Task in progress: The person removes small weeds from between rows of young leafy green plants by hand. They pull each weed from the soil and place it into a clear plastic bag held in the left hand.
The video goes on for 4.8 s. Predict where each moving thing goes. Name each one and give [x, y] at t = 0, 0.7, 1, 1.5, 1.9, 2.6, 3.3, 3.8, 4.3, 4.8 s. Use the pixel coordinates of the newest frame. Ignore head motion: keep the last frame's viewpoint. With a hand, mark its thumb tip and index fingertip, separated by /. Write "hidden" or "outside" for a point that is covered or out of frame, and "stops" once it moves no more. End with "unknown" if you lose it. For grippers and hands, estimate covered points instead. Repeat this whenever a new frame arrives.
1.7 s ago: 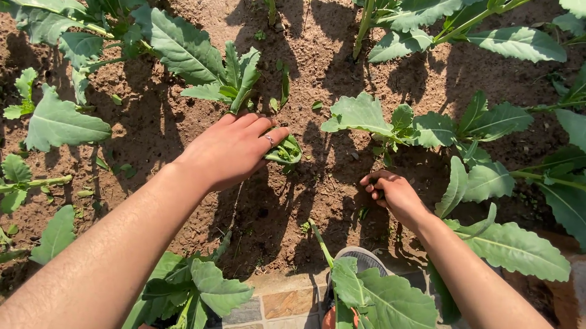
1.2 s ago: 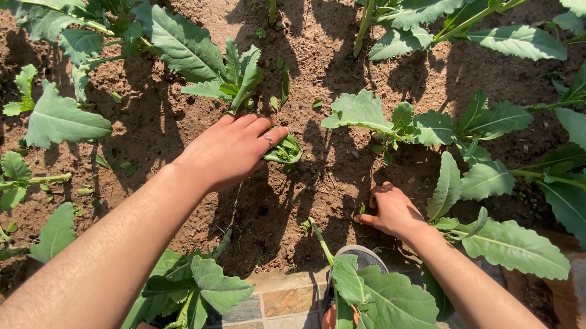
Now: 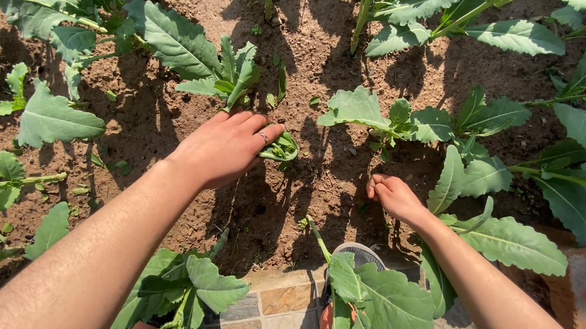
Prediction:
handful of small green weeds: hidden hidden hidden hidden [385, 190] [375, 192] [363, 194] [198, 78] outside hidden
left hand: [257, 159]/[275, 132] [258, 158]/[275, 133] [257, 159]/[275, 132] [259, 158]/[276, 132] [260, 156]/[277, 130] [257, 158]/[275, 132] [263, 165]/[278, 134] [208, 132]/[200, 105] outside outside
right hand: [379, 190]/[368, 200] [359, 190]/[363, 195] [367, 193]/[358, 204] [361, 213]/[373, 212] [371, 162]/[376, 181] [361, 214]/[370, 215] [352, 184]/[352, 187] [178, 132]/[181, 116] outside outside

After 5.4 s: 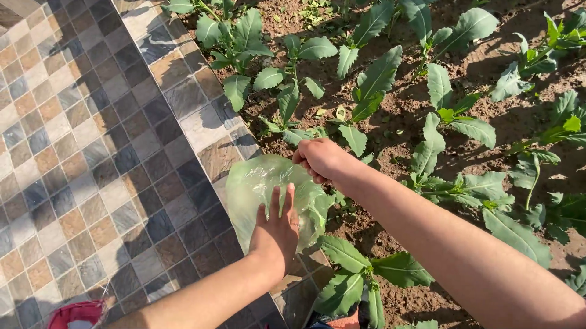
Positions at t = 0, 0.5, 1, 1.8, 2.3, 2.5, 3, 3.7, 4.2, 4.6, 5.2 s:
translucent green plastic bag: [275, 201] [281, 187] [304, 196] [298, 199] [295, 201] [297, 218] [332, 221] hidden hidden hidden hidden
left hand: [280, 237]/[294, 209] [245, 179]/[266, 154] [277, 182]/[286, 139] [268, 184]/[280, 143] [242, 205]/[274, 160] [261, 231]/[293, 182] [364, 204]/[352, 199] outside outside outside outside
right hand: [306, 154]/[295, 165] [289, 182]/[278, 192] [289, 184]/[293, 182] unknown

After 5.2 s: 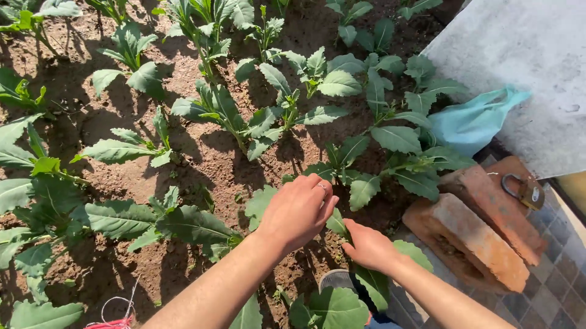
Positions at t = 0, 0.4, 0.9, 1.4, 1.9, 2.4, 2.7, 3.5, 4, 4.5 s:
left hand: [335, 201]/[323, 203] [336, 244]/[339, 233] [351, 287]/[354, 259] [347, 280]/[354, 256] stops
right hand: [345, 244]/[345, 220] [333, 260]/[326, 253] [362, 226]/[357, 224] [341, 224]/[343, 221] [351, 232]/[350, 228] [347, 225]/[353, 232] [368, 221]/[363, 220] [355, 245]/[357, 238] [357, 246]/[361, 241] [359, 244]/[363, 244]

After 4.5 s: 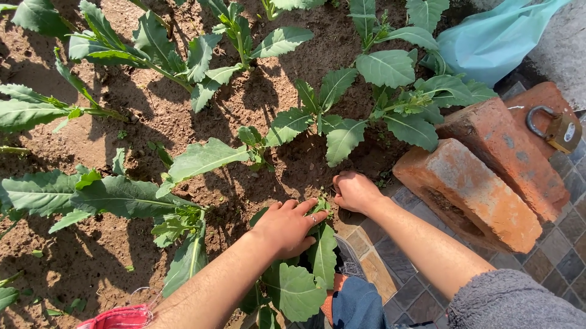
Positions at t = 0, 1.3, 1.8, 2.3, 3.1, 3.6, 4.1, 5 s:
thin dry weed with roots: hidden hidden [332, 189] [315, 165] outside outside outside hidden
left hand: [312, 241]/[323, 214] [311, 241]/[322, 214] [311, 239]/[321, 213] [318, 231]/[325, 203] outside outside outside outside
right hand: [341, 197]/[345, 196] [330, 194]/[338, 196] [347, 198]/[357, 204] [350, 178]/[353, 189] outside outside outside outside

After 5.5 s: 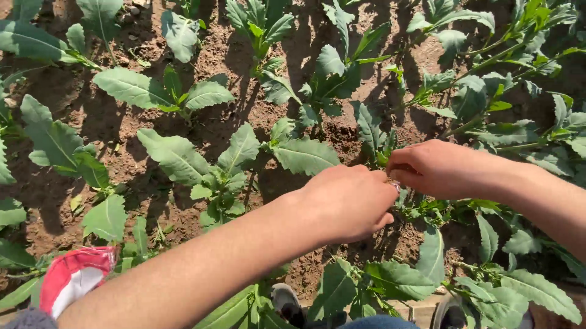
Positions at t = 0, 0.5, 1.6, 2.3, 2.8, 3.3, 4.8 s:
small green weed sprigs: hidden hidden hidden [391, 150] [391, 161] [408, 153] hidden
left hand: [387, 215]/[375, 205] [364, 195]/[348, 185] [426, 198]/[394, 159] [422, 199]/[390, 160] stops
right hand: [392, 175]/[400, 182] [435, 166]/[434, 170] [387, 153]/[395, 151] [397, 158]/[390, 163] [378, 161]/[385, 169] [403, 142]/[403, 145] [405, 150]/[396, 149]

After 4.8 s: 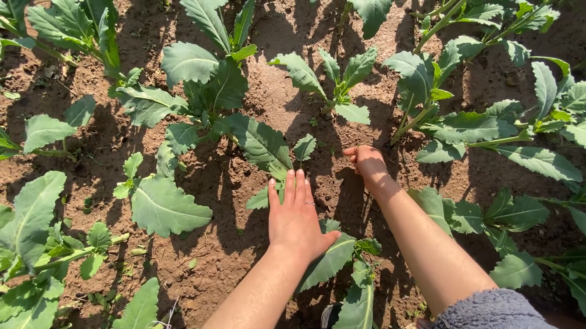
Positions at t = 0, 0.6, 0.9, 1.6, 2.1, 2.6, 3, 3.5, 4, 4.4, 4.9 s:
small green weed sprigs: hidden [346, 143] [349, 156] [336, 140] [342, 154] [336, 167] hidden hidden hidden hidden hidden
left hand: [339, 236]/[306, 184] [335, 235]/[304, 185] [337, 234]/[304, 181] [337, 234]/[305, 180] [338, 223]/[308, 182] [256, 230]/[260, 228] [163, 319]/[159, 310] [217, 264]/[212, 256] [223, 244]/[221, 239] [219, 239]/[217, 236] [205, 240]/[204, 236]
right hand: [353, 155]/[345, 154] [333, 151]/[338, 146] [340, 144]/[344, 141] [321, 146]/[325, 143] [331, 144]/[337, 145] [330, 161]/[330, 168] [236, 232]/[248, 239] [315, 208]/[324, 206] [313, 222]/[321, 209] [294, 212]/[304, 214] [292, 213]/[305, 210]

